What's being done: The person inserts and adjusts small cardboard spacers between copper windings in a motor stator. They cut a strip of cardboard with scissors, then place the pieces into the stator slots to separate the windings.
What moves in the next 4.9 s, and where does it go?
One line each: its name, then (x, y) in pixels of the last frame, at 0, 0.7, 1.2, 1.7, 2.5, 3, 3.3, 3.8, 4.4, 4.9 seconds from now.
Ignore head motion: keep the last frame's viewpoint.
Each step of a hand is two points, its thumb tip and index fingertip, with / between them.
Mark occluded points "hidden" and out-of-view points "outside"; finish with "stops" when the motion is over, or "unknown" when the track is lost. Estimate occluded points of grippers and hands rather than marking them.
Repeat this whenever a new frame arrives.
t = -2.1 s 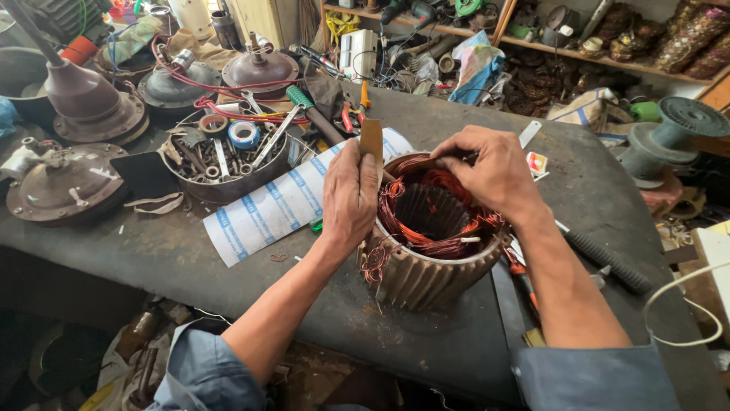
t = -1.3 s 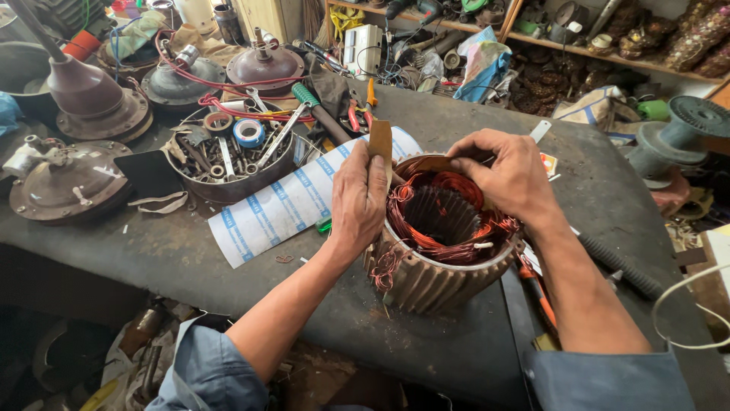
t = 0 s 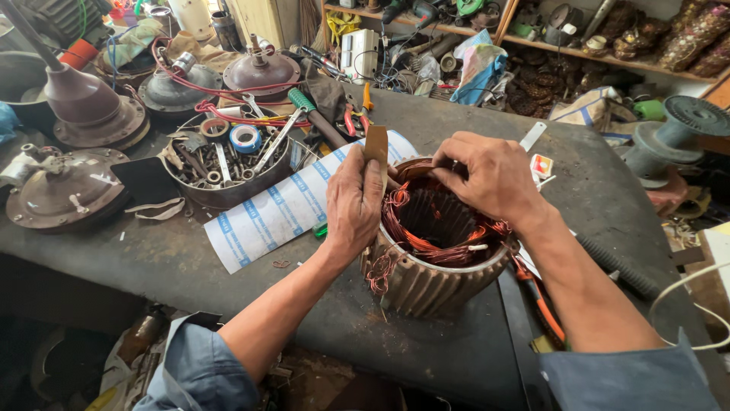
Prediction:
brown cardboard strip: (375, 150) (370, 148) (374, 148) (380, 148) (381, 145) (388, 148) (388, 149) (390, 149) stops
right hand: (436, 172)/(441, 161) (438, 168)/(436, 155) (442, 168)/(440, 154) (443, 172)/(440, 162) (450, 171)/(449, 163) (445, 173)/(443, 166) (445, 178)/(441, 163) (449, 181)/(427, 165) (463, 188)/(425, 156) (439, 179)/(443, 166)

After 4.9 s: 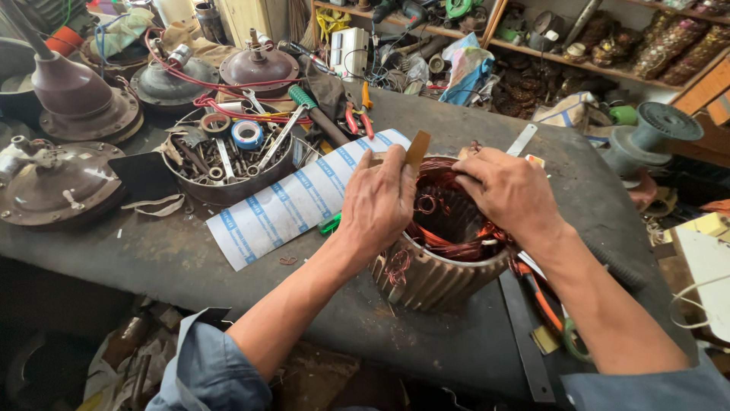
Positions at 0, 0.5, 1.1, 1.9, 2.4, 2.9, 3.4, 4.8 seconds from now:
brown cardboard strip: (417, 151) (417, 150) (405, 147) (393, 213) (360, 174) (372, 134) (483, 138) (449, 155)
left hand: (409, 166)/(403, 165) (409, 166)/(403, 163) (399, 161)/(396, 161) (394, 219)/(399, 201) (362, 180)/(371, 163) (375, 137)/(383, 133) (465, 146)/(466, 133) (435, 156)/(409, 147)
right hand: (456, 179)/(460, 166) (458, 176)/(459, 156) (470, 174)/(481, 155) (513, 151)/(472, 152) (560, 191)/(507, 172) (585, 283)/(549, 242) (516, 175)/(522, 134) (464, 167)/(463, 151)

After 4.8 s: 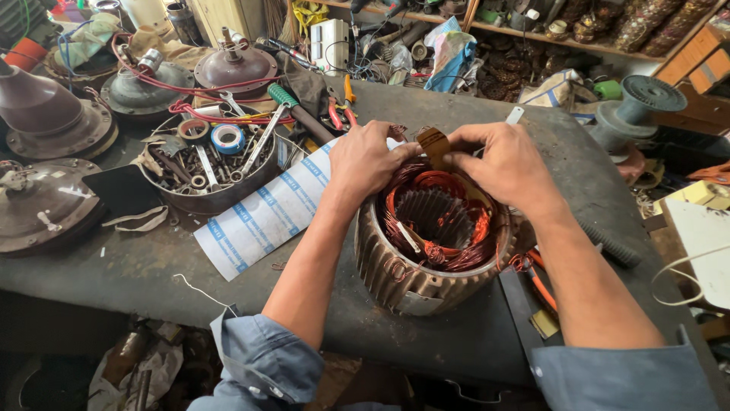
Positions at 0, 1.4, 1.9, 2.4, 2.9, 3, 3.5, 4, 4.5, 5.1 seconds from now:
brown cardboard strip: (435, 147) (415, 164) (413, 164) (414, 167) (406, 172) (407, 172) hidden hidden hidden hidden
left hand: (420, 149)/(393, 141) (408, 172)/(398, 137) (401, 169)/(388, 127) (405, 165)/(385, 124) (401, 167)/(386, 124) (399, 171)/(387, 124) (398, 183)/(391, 124) (399, 182)/(398, 131) (399, 183)/(400, 141) (398, 181)/(405, 140)
right hand: (451, 158)/(449, 142) (428, 170)/(424, 160) (423, 171)/(417, 157) (429, 167)/(419, 154) (420, 176)/(416, 160) (419, 176)/(417, 162) (417, 175)/(410, 166) (413, 179)/(408, 166) (415, 178)/(410, 165) (426, 163)/(412, 157)

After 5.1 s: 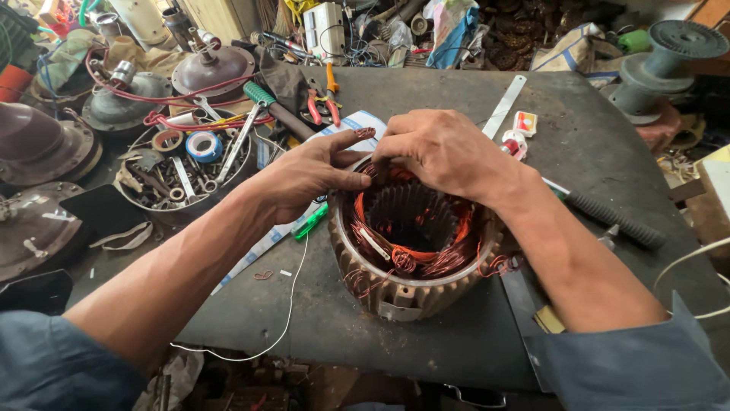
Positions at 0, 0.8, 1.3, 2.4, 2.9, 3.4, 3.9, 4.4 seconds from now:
ribbed motor stator with copper windings: (412, 237) (413, 239) (406, 240) (395, 245) (396, 245) (397, 243) (400, 238) (406, 233)
left hand: (366, 184)/(376, 135) (369, 183)/(371, 135) (364, 181)/(375, 136) (370, 180)/(377, 131) (370, 185)/(385, 138) (371, 185)/(391, 152) (362, 189)/(389, 173) (358, 197)/(385, 183)
right hand: (395, 161)/(378, 156) (385, 179)/(378, 168) (396, 164)/(385, 158) (396, 175)/(395, 159) (395, 177)/(391, 162) (404, 180)/(382, 167) (407, 181)/(382, 169) (413, 175)/(388, 166)

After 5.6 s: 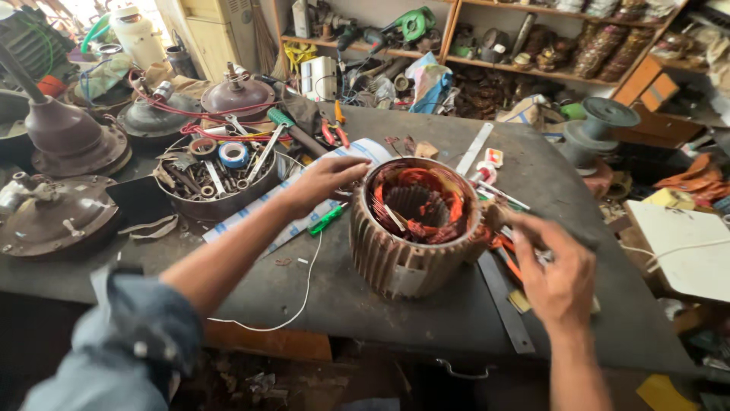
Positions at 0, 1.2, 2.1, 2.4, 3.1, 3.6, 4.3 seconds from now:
ribbed motor stator with copper windings: (415, 226) (415, 226) (415, 226) (415, 226) (415, 226) (415, 226) (403, 208)
left hand: (362, 169)/(372, 166) (338, 275)/(333, 255) (370, 247)/(331, 204) (388, 265)/(358, 212) (330, 174)/(317, 139) (325, 177)/(309, 149) (343, 204)/(322, 177)
right hand: (519, 233)/(516, 217) (463, 362)/(495, 314) (466, 349)/(496, 307) (463, 344)/(494, 303) (461, 336)/(493, 301) (461, 332)/(493, 297) (490, 207)/(474, 187)

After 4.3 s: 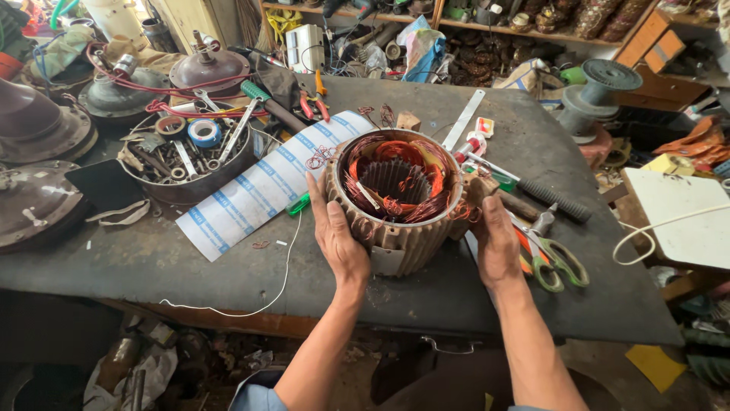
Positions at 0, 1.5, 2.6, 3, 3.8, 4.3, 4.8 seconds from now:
ribbed motor stator with copper windings: (397, 201) (387, 209) (389, 220) (375, 241) (392, 217) (393, 211) (407, 216)
left hand: (329, 201)/(306, 170) (302, 176)/(329, 165) (298, 170)/(336, 134) (279, 206)/(329, 158) (313, 181)/(341, 153) (312, 159)/(351, 160) (327, 198)/(351, 176)
right hand: (492, 199)/(474, 176) (465, 281)/(473, 227) (455, 169)/(460, 153) (440, 192)/(456, 160) (455, 166)/(457, 154) (453, 273)/(476, 219) (516, 229)/(520, 188)

